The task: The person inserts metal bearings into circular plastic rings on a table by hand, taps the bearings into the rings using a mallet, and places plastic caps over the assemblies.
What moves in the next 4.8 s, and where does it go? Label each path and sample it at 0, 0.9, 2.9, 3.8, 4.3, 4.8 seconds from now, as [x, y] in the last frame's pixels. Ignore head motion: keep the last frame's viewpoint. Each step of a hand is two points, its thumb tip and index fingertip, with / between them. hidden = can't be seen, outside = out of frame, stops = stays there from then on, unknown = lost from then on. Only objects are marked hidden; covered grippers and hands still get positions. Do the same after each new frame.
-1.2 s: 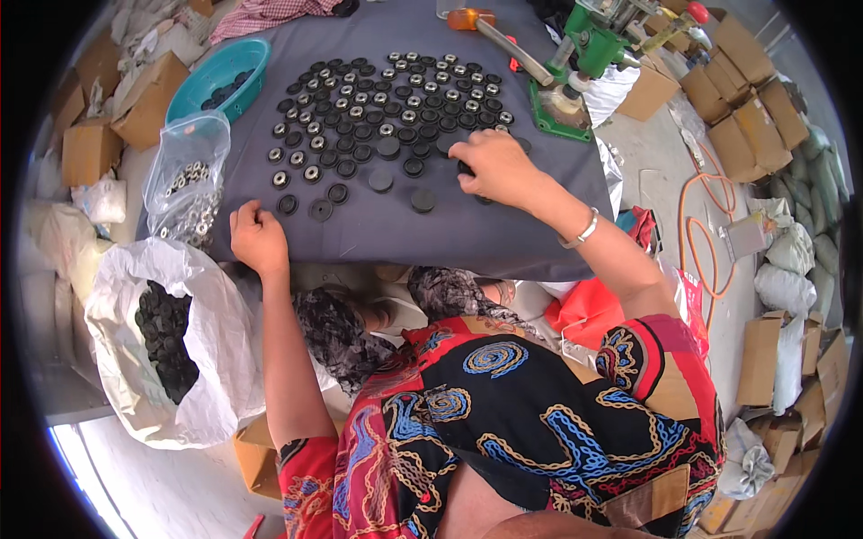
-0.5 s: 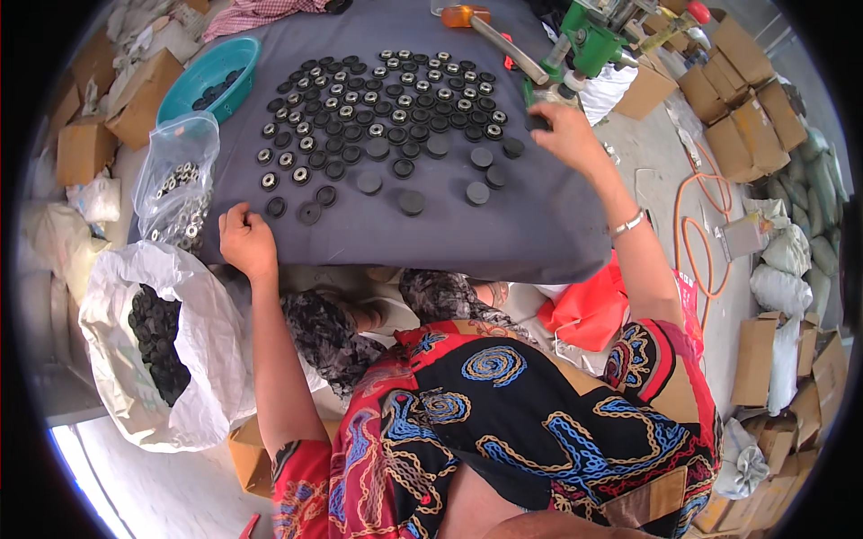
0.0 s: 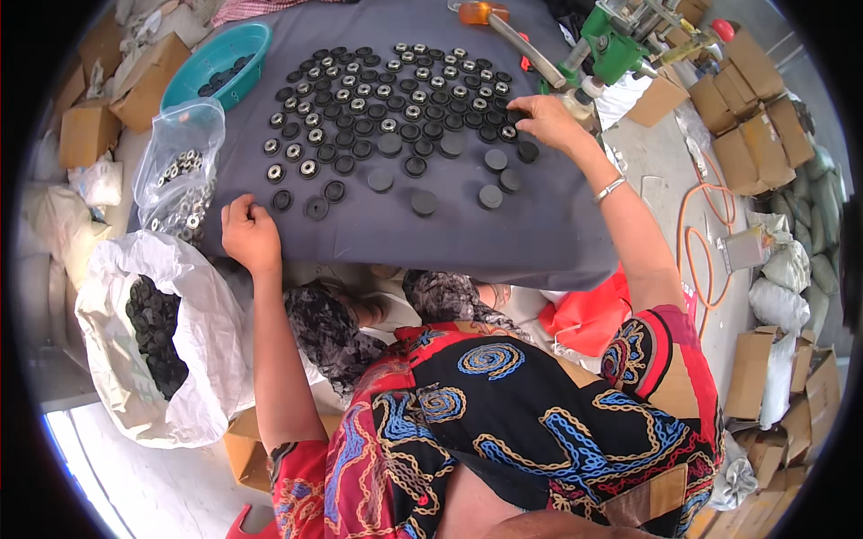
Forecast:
black plastic cap: [516, 116] [505, 97] [506, 86] [507, 94] [511, 98] [490, 59]
right hand: [519, 126]/[510, 107] [503, 110]/[505, 98] [505, 93]/[499, 79] [507, 99]/[507, 91] [514, 103]/[504, 89] [488, 65]/[486, 56]

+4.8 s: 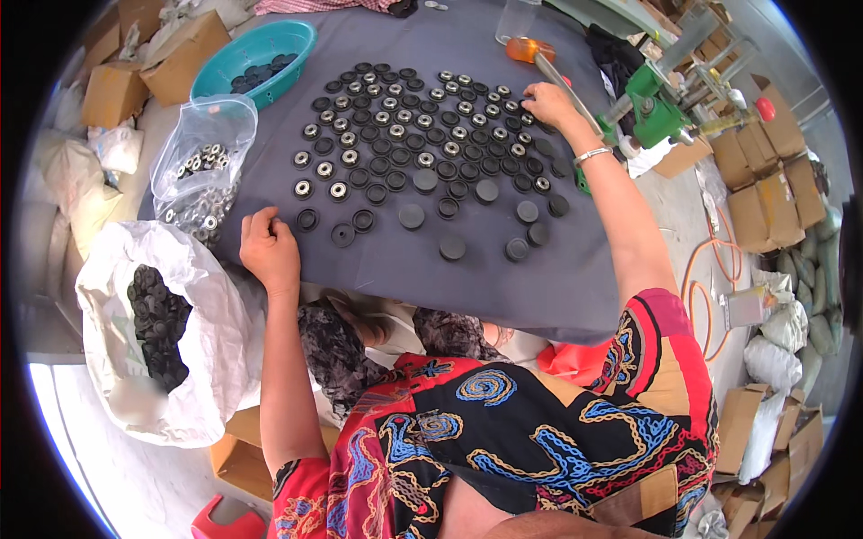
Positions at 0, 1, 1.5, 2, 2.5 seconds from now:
right hand: [525, 104]/[524, 94] [531, 108]/[529, 96] [532, 114]/[529, 101] [543, 150]/[542, 134] [526, 141]/[522, 123]

